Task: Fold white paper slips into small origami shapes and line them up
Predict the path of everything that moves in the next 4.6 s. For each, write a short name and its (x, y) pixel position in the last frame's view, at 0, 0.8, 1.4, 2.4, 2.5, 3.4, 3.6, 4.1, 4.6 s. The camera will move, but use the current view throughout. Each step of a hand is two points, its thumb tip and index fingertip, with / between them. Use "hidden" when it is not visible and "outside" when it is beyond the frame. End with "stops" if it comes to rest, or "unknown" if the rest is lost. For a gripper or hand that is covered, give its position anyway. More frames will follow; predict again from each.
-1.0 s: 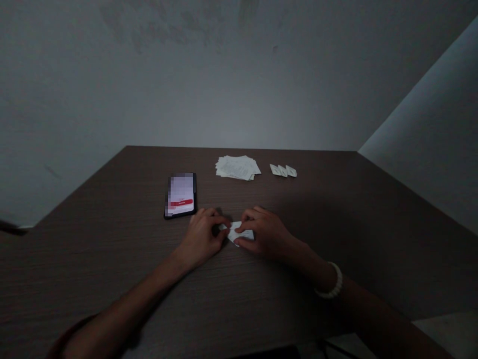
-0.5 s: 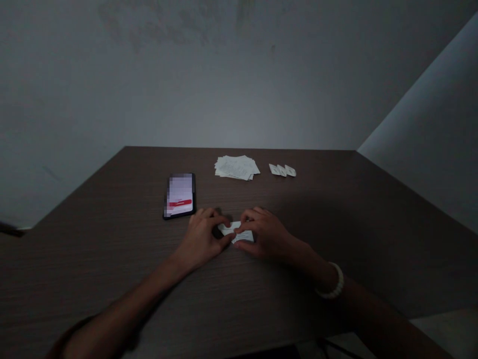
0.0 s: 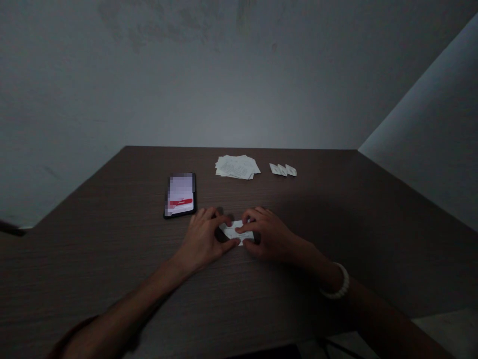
folded white paper slip: (239, 232) (235, 232) (235, 231) (229, 233) stops
left hand: (238, 242)/(232, 225) (226, 235)/(229, 226) (228, 238)/(229, 226) (216, 224)/(217, 221) (216, 225)/(216, 221) stops
right hand: (245, 243)/(236, 233) (247, 250)/(232, 250) (250, 251)/(231, 250) (242, 249)/(235, 248) (243, 250)/(229, 244) (240, 253)/(226, 243) (244, 254)/(231, 250) (245, 254)/(231, 254) (238, 243)/(224, 242)

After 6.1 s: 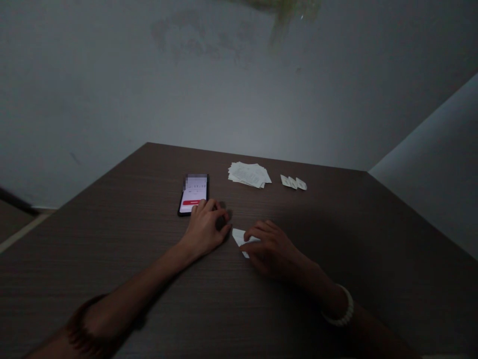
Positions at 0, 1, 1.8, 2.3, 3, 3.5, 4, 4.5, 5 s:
left hand: (230, 224)/(227, 222) (234, 231)/(229, 222) (241, 255)/(243, 249) (243, 249)/(244, 246) (243, 250)/(246, 246) (236, 251)/(244, 255) (235, 251)/(241, 257) stops
right hand: (250, 255)/(242, 255) (263, 251)/(248, 242) (260, 258)/(248, 243) (266, 250)/(249, 243) (255, 248)/(252, 247) (250, 243)/(248, 239) (253, 236)/(248, 231) (251, 236)/(251, 235) (251, 236)/(248, 230)

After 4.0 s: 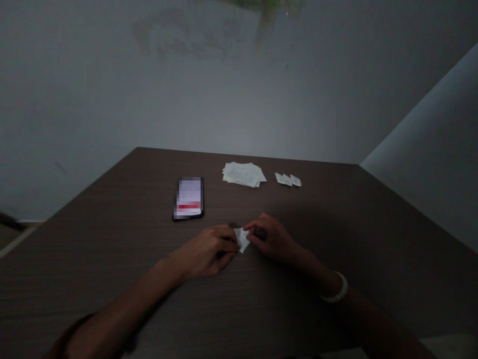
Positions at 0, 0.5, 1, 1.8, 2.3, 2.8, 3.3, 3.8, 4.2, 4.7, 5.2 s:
left hand: (233, 253)/(240, 259) (231, 256)/(243, 261) (232, 256)/(241, 262) (234, 257)/(239, 264) (235, 257)/(235, 269) (233, 257)/(235, 267) (232, 257)/(236, 266) (231, 258)/(235, 268) (231, 258)/(238, 266) (232, 259)/(235, 267) (234, 264)/(239, 266)
right hand: (250, 237)/(246, 232) (248, 237)/(248, 235) (249, 236)/(246, 231) (248, 237)/(247, 231) (248, 237)/(247, 235) (248, 240)/(246, 231) (248, 252)/(247, 251) (245, 247)/(247, 248) (245, 249)/(246, 246) (245, 247)/(247, 242) (249, 236)/(251, 237)

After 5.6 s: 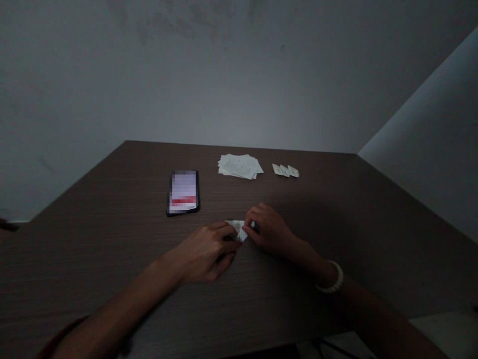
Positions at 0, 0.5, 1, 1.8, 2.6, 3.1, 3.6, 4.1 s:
left hand: (231, 254)/(241, 253) (232, 254)/(240, 252) (232, 254)/(240, 251) (233, 256)/(238, 252) (233, 255)/(241, 246) (232, 251)/(235, 255) (234, 246)/(241, 248) (232, 242)/(240, 246)
right hand: (245, 228)/(247, 229) (245, 227)/(248, 228) (246, 224)/(249, 222) (255, 247)/(243, 245) (256, 243)/(244, 242) (253, 244)/(243, 242) (252, 249)/(239, 246) (255, 246)/(240, 242)

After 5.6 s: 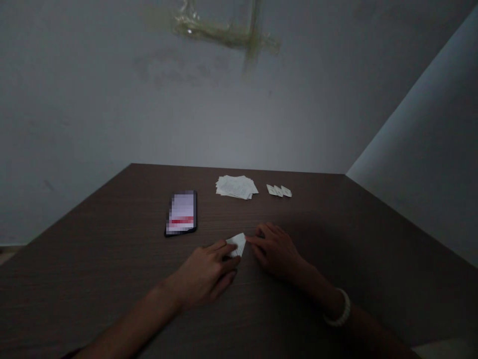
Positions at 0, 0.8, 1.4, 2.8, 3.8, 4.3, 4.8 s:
left hand: (233, 272)/(240, 268) (229, 247)/(231, 244) (228, 247)/(233, 240) (230, 246)/(232, 247) (227, 245)/(228, 247) (231, 244)/(234, 246) (226, 247)/(227, 251)
right hand: (254, 245)/(246, 241) (240, 247)/(240, 237) (240, 247)/(240, 239) (237, 247)/(236, 244) (240, 244)/(241, 242) (237, 244)/(239, 244) (239, 245)/(238, 245)

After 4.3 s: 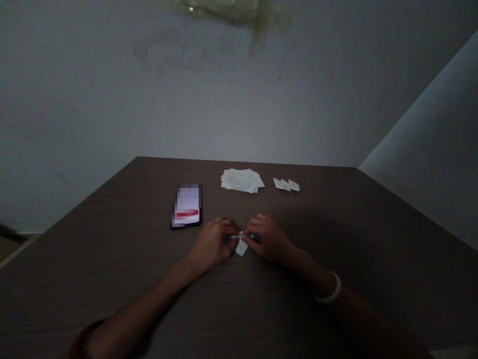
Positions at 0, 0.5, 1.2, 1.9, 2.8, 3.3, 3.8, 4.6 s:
left hand: (237, 239)/(240, 241) (231, 241)/(232, 245) (228, 252)/(234, 249) (230, 255)/(234, 250) (228, 254)/(235, 248) (229, 252)/(237, 245) (231, 255)/(240, 246) (225, 253)/(222, 254)
right hand: (243, 239)/(244, 239) (245, 240)/(244, 239) (255, 240)/(244, 243) (244, 246)/(241, 245) (247, 239)/(257, 238) (250, 245)/(245, 245) stops

